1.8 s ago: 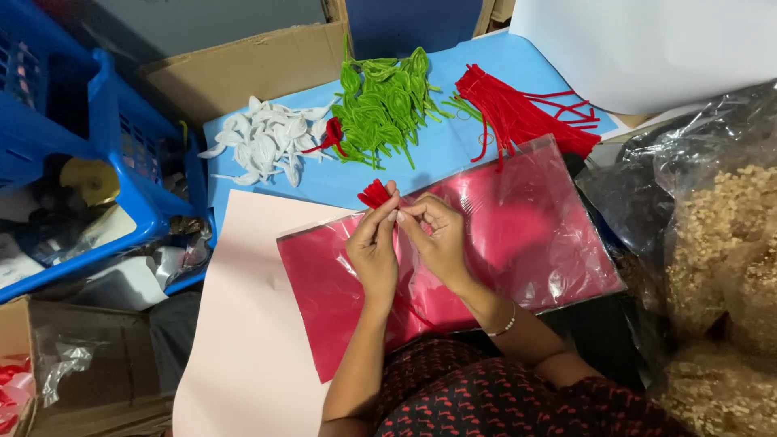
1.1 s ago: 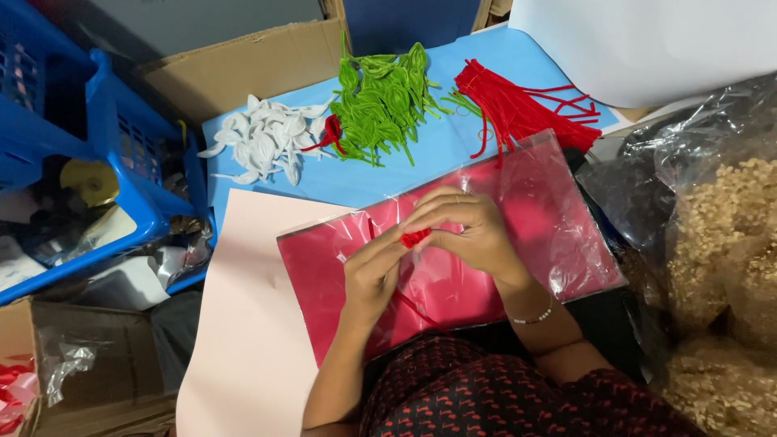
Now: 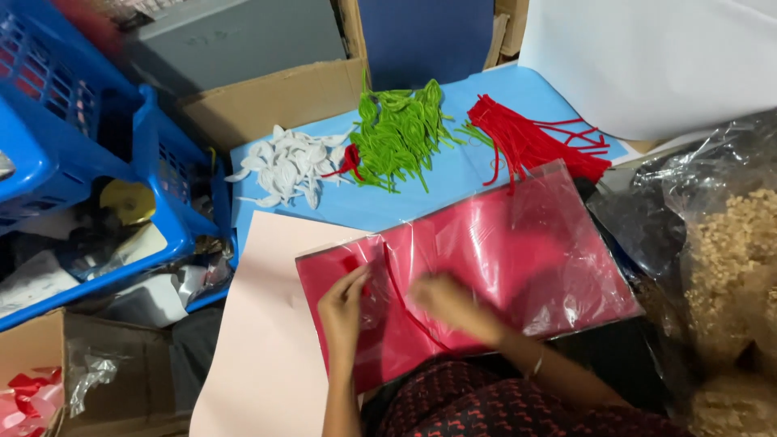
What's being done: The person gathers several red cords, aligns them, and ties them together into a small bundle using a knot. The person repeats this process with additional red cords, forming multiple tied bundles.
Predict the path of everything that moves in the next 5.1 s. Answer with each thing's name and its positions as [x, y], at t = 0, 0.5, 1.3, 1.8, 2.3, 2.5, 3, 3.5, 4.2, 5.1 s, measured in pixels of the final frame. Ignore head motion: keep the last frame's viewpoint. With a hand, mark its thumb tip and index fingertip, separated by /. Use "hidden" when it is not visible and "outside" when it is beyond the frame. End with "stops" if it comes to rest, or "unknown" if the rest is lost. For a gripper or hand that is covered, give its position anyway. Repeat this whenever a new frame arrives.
bundle of short red pipe cleaners: [356, 272] [360, 295] [356, 218] [344, 196] [401, 224] [404, 228] [408, 217] [418, 227] [373, 204] [369, 211]
long red pipe cleaner: [402, 301] [402, 296] [376, 253] [363, 231] [418, 280] [415, 282] [417, 243] [423, 265] [403, 230] [405, 238]
left hand: [363, 276]/[367, 266] [368, 300]/[370, 290] [356, 217]/[364, 212] [346, 196]/[352, 190] [415, 240]/[418, 238] [414, 245]/[416, 242] [435, 253]/[421, 225] [433, 253]/[438, 246] [382, 214]/[390, 211] [377, 220]/[384, 216]
right hand: [414, 297]/[408, 292] [416, 319]/[411, 301] [427, 298]/[408, 306] [436, 310]/[426, 302] [418, 234]/[422, 188] [420, 229]/[419, 197] [417, 230]/[420, 222] [418, 243]/[423, 230] [417, 253]/[421, 249] [427, 252]/[427, 244]

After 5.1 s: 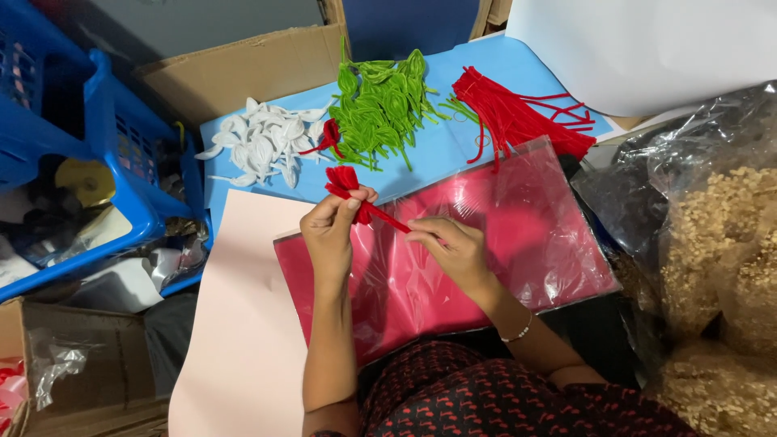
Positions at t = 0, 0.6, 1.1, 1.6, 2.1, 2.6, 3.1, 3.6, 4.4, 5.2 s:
bundle of short red pipe cleaners: [348, 188] [352, 191] [356, 187] [383, 196] [388, 206] [391, 212] [416, 227] [414, 231] [412, 237] [419, 263]
long red pipe cleaner: [385, 217] [388, 223] [391, 219] [414, 220] [422, 213] [456, 219] [460, 223] [420, 219] [381, 204] [439, 210]
left hand: [357, 198]/[364, 193] [360, 200]/[368, 197] [365, 193]/[372, 188] [398, 211]/[393, 203] [403, 216]/[401, 214] [403, 226]/[409, 218] [423, 245]/[432, 239] [433, 254]/[445, 254] [422, 250]/[428, 241] [428, 270]/[429, 261]
right hand: [410, 231]/[410, 222] [412, 238]/[410, 231] [414, 235]/[416, 217] [406, 229]/[408, 213] [421, 230]/[422, 219] [459, 225]/[463, 221] [454, 219]/[450, 221] [423, 232]/[420, 231] [434, 179]/[421, 181] [406, 233]/[408, 225]

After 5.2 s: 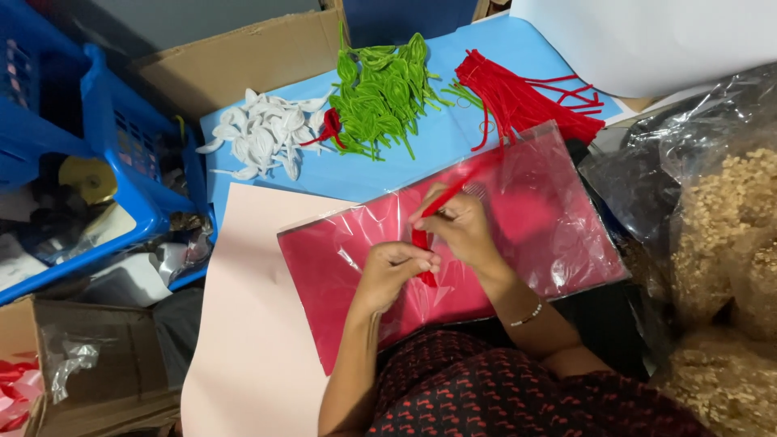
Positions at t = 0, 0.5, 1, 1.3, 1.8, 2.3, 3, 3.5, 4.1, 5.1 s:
bundle of short red pipe cleaners: [422, 255] [411, 260] [429, 238] [428, 235] [425, 216] [417, 218] [388, 247] [376, 266] [392, 280] [411, 294]
long red pipe cleaner: [442, 200] [431, 238] [446, 245] [447, 238] [429, 205] [420, 194] [400, 206] [424, 181] [443, 198] [436, 277]
left hand: [432, 262]/[433, 252] [412, 251]/[409, 243] [413, 244]/[426, 230] [412, 237]/[426, 227] [417, 220]/[421, 215] [415, 223]/[415, 224] [393, 222]/[395, 219] [389, 243]/[395, 238] [407, 267]/[393, 248] [429, 292]/[420, 280]
right hand: [409, 225]/[410, 217] [404, 249]/[405, 247] [407, 242]/[414, 238] [409, 237]/[416, 234] [416, 212]/[423, 213] [409, 222]/[420, 226] [466, 131]/[464, 143] [397, 246]/[403, 238] [420, 264]/[408, 260] [428, 300]/[423, 288]

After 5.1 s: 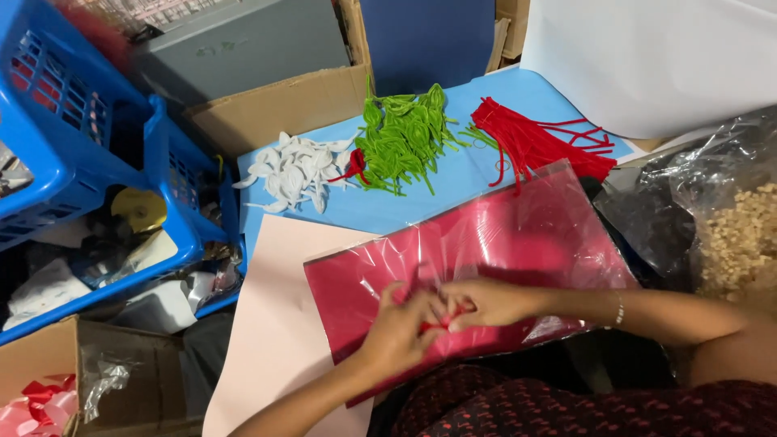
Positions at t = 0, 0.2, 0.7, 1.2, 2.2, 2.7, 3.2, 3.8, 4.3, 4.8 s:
bundle of short red pipe cleaners: [435, 325] [424, 334] [426, 342] [422, 340] [423, 296] [411, 179] [406, 199] [407, 231] [419, 209] [424, 225]
long red pipe cleaner: [459, 308] [439, 300] [488, 248] [487, 252] [499, 244] [420, 224] [420, 252] [380, 242] [392, 226] [411, 247]
left hand: [453, 322]/[444, 310] [440, 314]/[433, 292] [441, 316]/[447, 298] [435, 317]/[443, 305] [442, 299]/[428, 285] [372, 229]/[345, 205] [424, 255]/[422, 247] [404, 245]/[390, 243] [421, 231]/[419, 219] [434, 237]/[430, 235]
right hand: [451, 332]/[446, 320] [442, 302]/[439, 303] [457, 321]/[447, 308] [451, 324]/[444, 307] [450, 294]/[437, 281] [425, 209]/[423, 210] [419, 221]/[416, 227] [416, 250]/[420, 256] [424, 228]/[424, 232] [439, 226]/[436, 217]

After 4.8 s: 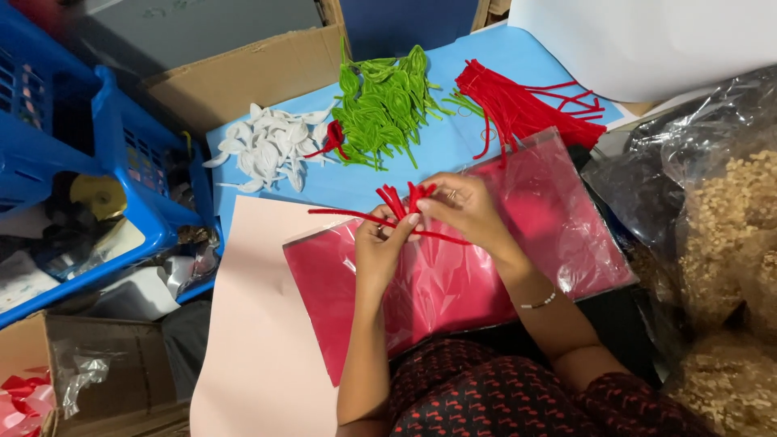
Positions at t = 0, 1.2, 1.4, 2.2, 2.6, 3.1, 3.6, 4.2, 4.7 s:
bundle of short red pipe cleaners: [404, 202] [412, 216] [421, 218] [423, 224] [412, 215] [417, 207] [409, 206] stops
long red pipe cleaner: [391, 225] [395, 241] [405, 252] [413, 253] [393, 235] [400, 231] [395, 223] stops
left hand: [415, 214]/[411, 211] [421, 233]/[421, 232] [422, 238]/[422, 238] [432, 246]/[426, 243] [422, 239]/[414, 233] [428, 226]/[423, 219] [416, 208]/[418, 203] [422, 207]/[423, 196] [427, 213]/[421, 198]
right hand: [420, 202]/[417, 192] [437, 210]/[429, 199] [448, 210]/[437, 205] [448, 208]/[451, 208] [447, 204]/[455, 185] [433, 204]/[434, 188] [436, 197]/[432, 191] [440, 200]/[433, 181] [441, 188]/[442, 182]

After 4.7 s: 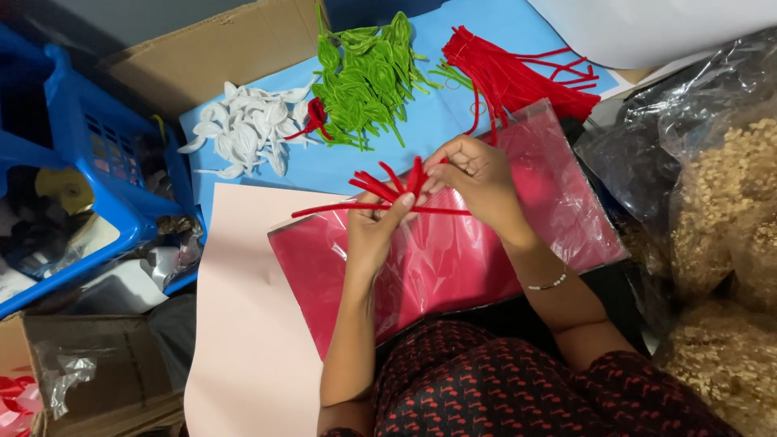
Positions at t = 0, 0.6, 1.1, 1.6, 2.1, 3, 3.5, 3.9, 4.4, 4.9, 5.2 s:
bundle of short red pipe cleaners: [395, 185] [402, 178] [411, 184] [415, 188] [412, 193] [417, 185] [410, 187] [418, 203] [385, 201] stops
long red pipe cleaner: [384, 208] [386, 203] [405, 207] [407, 214] [407, 224] [404, 220] [401, 225] [410, 231] [390, 234] stops
left hand: [413, 197]/[407, 180] [416, 193]/[410, 181] [423, 207]/[417, 204] [423, 213]/[426, 210] [426, 220]/[419, 230] [412, 206]/[404, 190] [392, 191]/[378, 166] [408, 212]/[399, 203] [403, 234]/[404, 221] [406, 230]/[410, 214] [409, 229]/[410, 210]
right hand: [427, 169]/[428, 162] [421, 176]/[424, 157] [427, 174]/[429, 169] [432, 180]/[421, 159] [428, 182]/[424, 166] [412, 187]/[411, 168] [409, 183]/[406, 168] [414, 194]/[409, 176] [394, 201]/[385, 171] [406, 185]/[402, 163] [413, 188]/[414, 175]

